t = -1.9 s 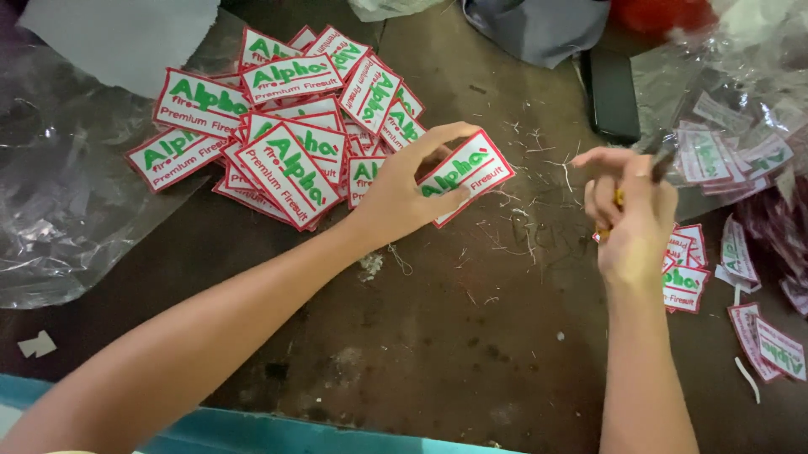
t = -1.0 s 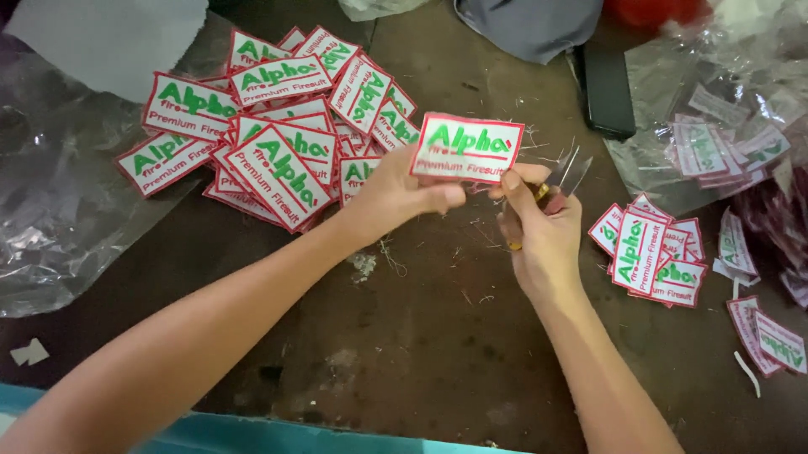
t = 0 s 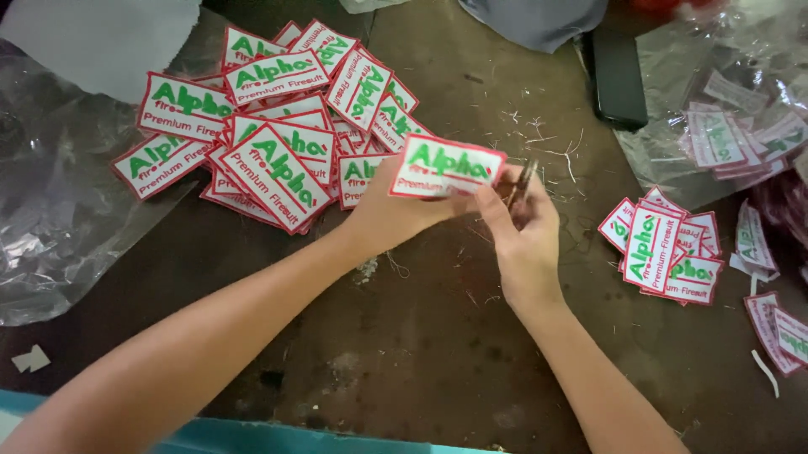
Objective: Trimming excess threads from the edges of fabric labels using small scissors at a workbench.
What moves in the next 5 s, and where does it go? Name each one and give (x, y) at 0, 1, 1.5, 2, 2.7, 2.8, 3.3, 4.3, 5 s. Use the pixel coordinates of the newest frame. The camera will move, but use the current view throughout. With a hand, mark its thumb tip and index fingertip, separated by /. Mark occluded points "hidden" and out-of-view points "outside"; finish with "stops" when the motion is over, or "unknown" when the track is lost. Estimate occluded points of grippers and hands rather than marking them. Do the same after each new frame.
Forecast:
red-bordered Alpha fabric patch: (447, 170) (449, 155) (458, 158) (446, 159) (422, 141) (430, 147) (435, 152) (443, 160) (427, 143)
small yellow-handled thread snips: (519, 192) (536, 189) (547, 186) (542, 185) (484, 210) (483, 206) (485, 203) (490, 202) (483, 205)
left hand: (473, 203)/(469, 173) (465, 177)/(468, 169) (478, 201)/(483, 182) (471, 185)/(469, 174) (458, 167)/(448, 154) (461, 172)/(451, 157) (465, 175)/(458, 155) (470, 182)/(466, 169) (464, 167)/(455, 159)
right hand: (484, 185)/(488, 179) (490, 181)/(491, 180) (503, 177)/(504, 176) (498, 181)/(496, 183) (495, 184)/(472, 200) (491, 185)/(470, 200) (493, 183)/(470, 200) (503, 184)/(476, 198) (492, 188)/(471, 200)

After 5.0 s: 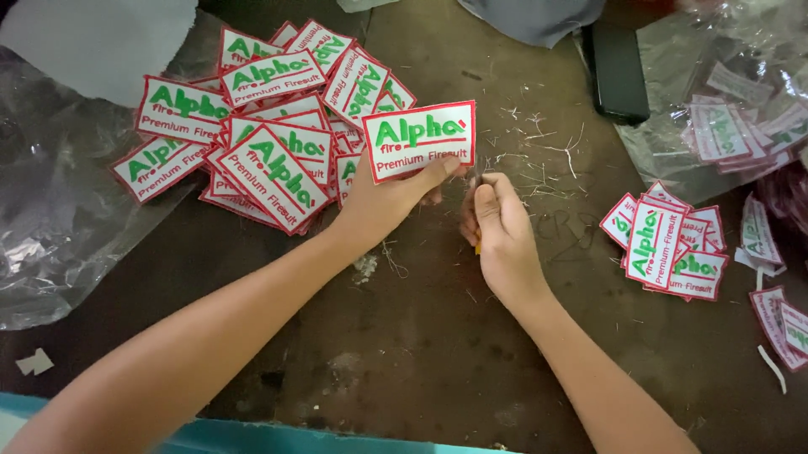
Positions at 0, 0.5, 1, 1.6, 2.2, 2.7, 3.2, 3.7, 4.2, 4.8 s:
red-bordered Alpha fabric patch: (420, 141) (423, 143) (441, 158) (445, 162) (443, 158) (428, 146) stops
small yellow-handled thread snips: (478, 202) (476, 200) (492, 198) (494, 199) (494, 197) (478, 197) stops
left hand: (458, 165)/(449, 156) (458, 166)/(451, 153) (466, 178)/(459, 165) (470, 192)/(468, 175) (475, 183)/(469, 166) (464, 169)/(456, 149) (463, 173)/(453, 155) stops
right hand: (487, 185)/(467, 198) (486, 183)/(465, 203) (506, 177)/(478, 185) (512, 176)/(480, 187) (514, 177)/(483, 191) (483, 184)/(465, 196) (485, 184)/(466, 201) (485, 185)/(468, 200) (495, 184)/(470, 199) (485, 185)/(465, 203)

